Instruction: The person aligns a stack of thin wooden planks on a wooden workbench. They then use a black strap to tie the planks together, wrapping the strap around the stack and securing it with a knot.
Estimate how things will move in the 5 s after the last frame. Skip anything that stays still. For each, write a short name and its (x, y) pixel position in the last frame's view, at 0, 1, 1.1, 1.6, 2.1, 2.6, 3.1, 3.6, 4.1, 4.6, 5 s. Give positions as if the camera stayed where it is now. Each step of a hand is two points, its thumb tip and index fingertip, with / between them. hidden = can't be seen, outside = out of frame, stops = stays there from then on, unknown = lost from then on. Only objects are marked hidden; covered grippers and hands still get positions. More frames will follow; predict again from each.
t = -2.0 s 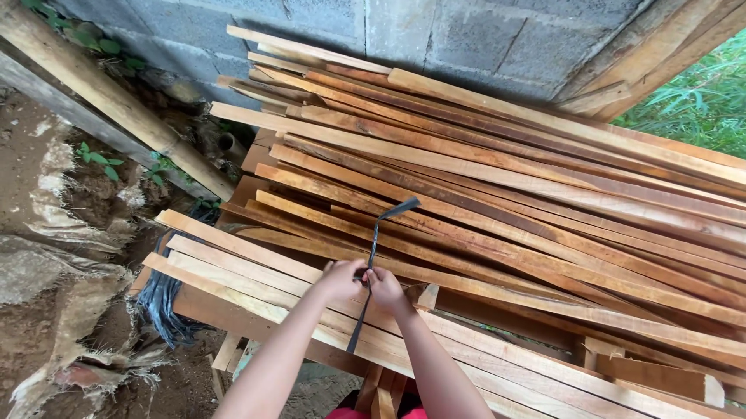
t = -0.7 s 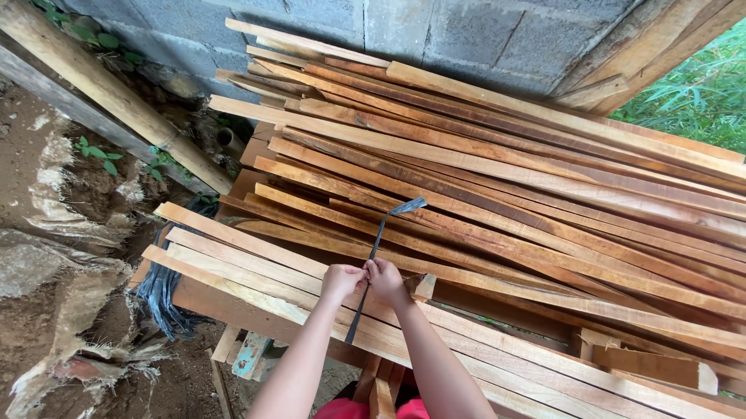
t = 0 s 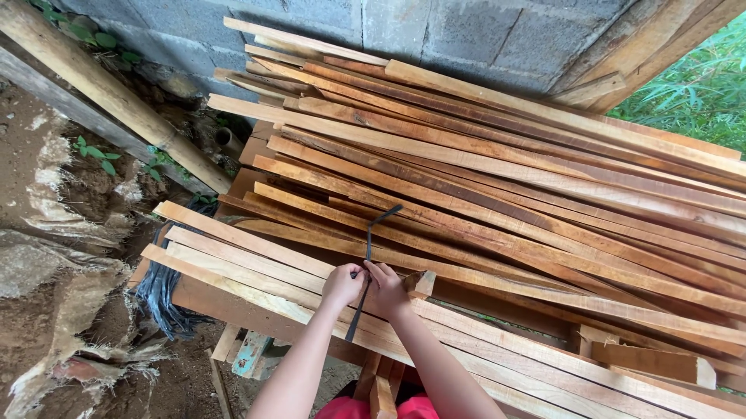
left hand: (364, 276)/(364, 276) (363, 274)/(363, 273) (363, 274)/(363, 272) (363, 258)/(362, 263) (365, 250)/(361, 251) (364, 242)/(370, 251) (360, 245)/(360, 249) (374, 240)/(375, 248) (374, 280)/(364, 273) (372, 275)/(365, 276) (372, 276)/(363, 280)
right hand: (372, 274)/(364, 262) (370, 278)/(372, 274) (372, 277)/(373, 274) (367, 275)/(373, 279) (365, 292)/(373, 298) (378, 277)/(372, 284) (371, 295)/(367, 306) (369, 268)/(374, 262) (375, 253)/(366, 262) stops

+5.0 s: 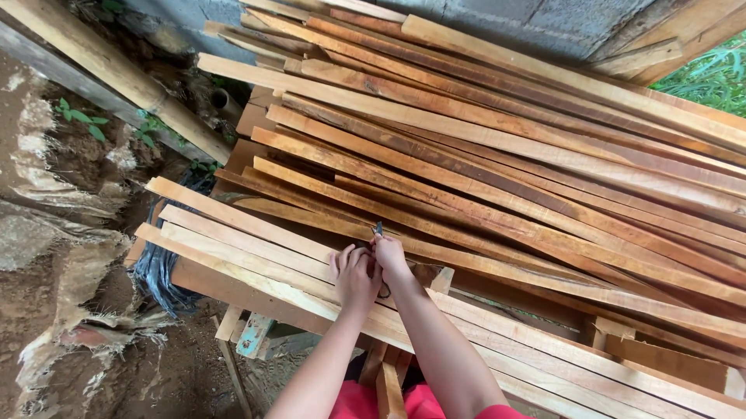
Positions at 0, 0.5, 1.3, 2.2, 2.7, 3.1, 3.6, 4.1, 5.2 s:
stack of thin pale wooden planks: (452, 338) (452, 338) (453, 336) (463, 325) (460, 314) (451, 313) (446, 306) (458, 312) (466, 313)
black tying strap: (375, 254) (376, 248) (379, 270) stops
left hand: (380, 261)/(371, 264) (377, 261)/(369, 264) (380, 279)/(368, 256) (384, 317)/(366, 274) (387, 322)/(368, 278) (329, 310)/(326, 277) (223, 274)/(223, 248) (163, 252)/(163, 247) (177, 290)/(186, 287)
right hand: (378, 235)/(371, 244) (380, 231)/(372, 239) (376, 330)/(398, 285) (386, 330)/(400, 285) (389, 328)/(403, 284) (348, 284)/(365, 260) (231, 268)/(249, 233) (226, 272)/(250, 231) (189, 245)/(186, 251)

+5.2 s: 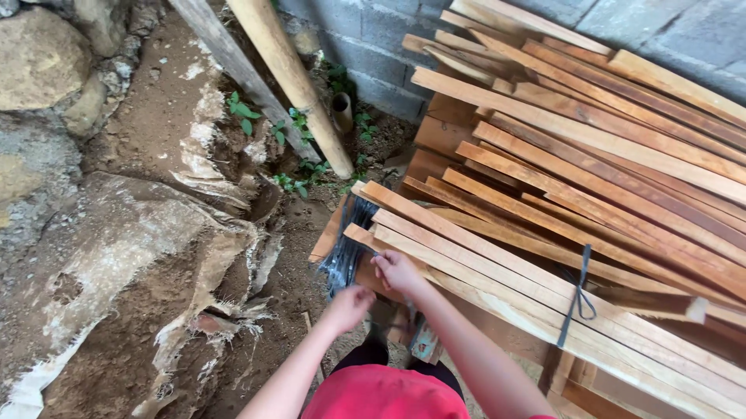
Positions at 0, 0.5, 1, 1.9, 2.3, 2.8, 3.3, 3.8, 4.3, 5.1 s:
stack of thin pale wooden planks: (635, 351) (635, 351) (635, 351) (640, 375) (661, 393) (658, 392) (667, 392) (686, 400) (678, 399) (688, 404)
black tying strap: (375, 274) (559, 294) (729, 400) outside outside outside outside outside outside outside
left hand: (370, 301)/(372, 298) (496, 292)/(496, 287) (714, 403)/(698, 385) outside/(730, 406) outside/(720, 403) outside/(710, 398) outside/(720, 398) outside/(735, 400) outside/(719, 393) (732, 396)/(714, 384)
right hand: (378, 257)/(372, 263) (549, 285)/(539, 288) (720, 398)/(700, 397) outside outside outside outside outside outside outside

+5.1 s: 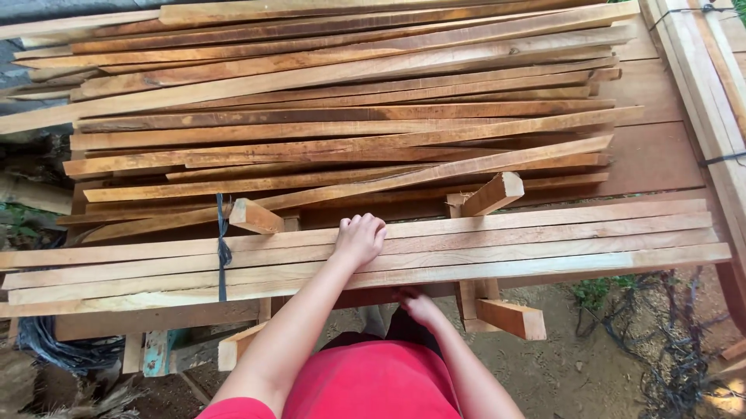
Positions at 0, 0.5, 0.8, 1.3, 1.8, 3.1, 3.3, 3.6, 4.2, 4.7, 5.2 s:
stack of thin pale wooden planks: (361, 258) (381, 255) (379, 258) (377, 263) (370, 261) stops
black tying strap: (408, 294) hidden hidden hidden (415, 209) (426, 206) (419, 204) (419, 226) (410, 230) (417, 238) (397, 212)
left hand: (384, 231)/(382, 229) (395, 216)/(378, 223) (412, 225)/(390, 230) (409, 235)/(396, 236) (417, 204)/(407, 214) (434, 199)/(433, 219) (434, 205)/(427, 215) (424, 223)/(425, 215) (420, 216)/(420, 217) (421, 220)/(421, 215) (408, 216)/(415, 221)
right hand: (399, 296)/(394, 293) (415, 276)/(411, 279) (420, 274)/(419, 277) (421, 279)/(423, 279) (409, 286)/(413, 280) (413, 300)/(419, 298) (408, 304)/(414, 303) (407, 294)/(413, 295) (424, 258)/(425, 274) (417, 251)/(428, 276) (420, 252)/(431, 275)

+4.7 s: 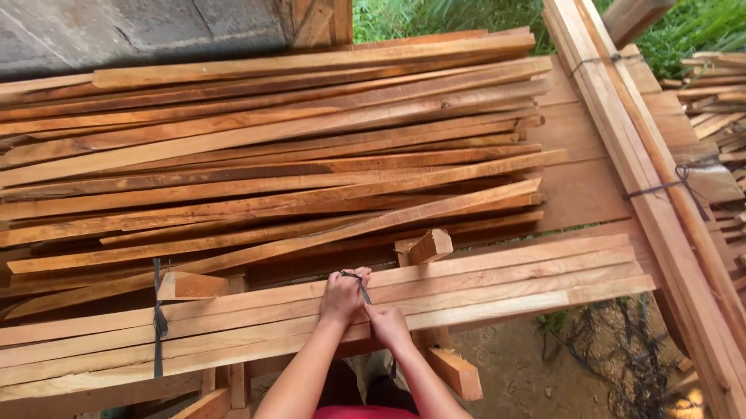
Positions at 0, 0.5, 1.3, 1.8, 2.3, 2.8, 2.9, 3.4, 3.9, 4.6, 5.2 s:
black tying strap: (365, 293) (345, 267) (350, 260) (354, 256) (371, 286) (363, 288) (361, 282) (370, 272) stops
left hand: (367, 277)/(367, 270) (355, 271)/(364, 274) (359, 263)/(366, 275) (359, 260)/(361, 277) (360, 263)/(367, 282) (361, 260)/(369, 276) (363, 257)/(368, 274) (358, 272)/(354, 284) (367, 264)/(371, 266) (369, 261)/(364, 274) (365, 259)/(369, 267)
right hand: (367, 306)/(379, 332) (371, 306)/(382, 330) (374, 317)/(377, 340) (376, 321)/(376, 344) (372, 251)/(370, 265) (369, 294)/(366, 291) (357, 299)/(361, 294) (372, 278)/(366, 278) (360, 282)/(360, 281) (367, 271)/(364, 279) (371, 270)/(367, 272)

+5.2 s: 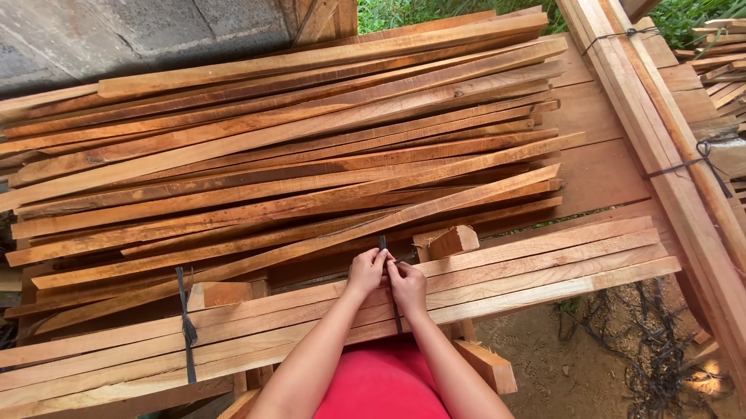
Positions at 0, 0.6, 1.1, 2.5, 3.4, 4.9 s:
black tying strap: (387, 263) (390, 267) (384, 263) (387, 279) (388, 272) (390, 281)
left hand: (385, 252)/(390, 260) (390, 267)/(392, 262) (389, 266)/(387, 263) (384, 253)/(381, 256) (386, 258)/(392, 269) (385, 252)/(390, 259)
right hand: (393, 264)/(389, 265) (395, 265)/(402, 265) (392, 278)/(388, 269) (384, 287)/(390, 294) stops

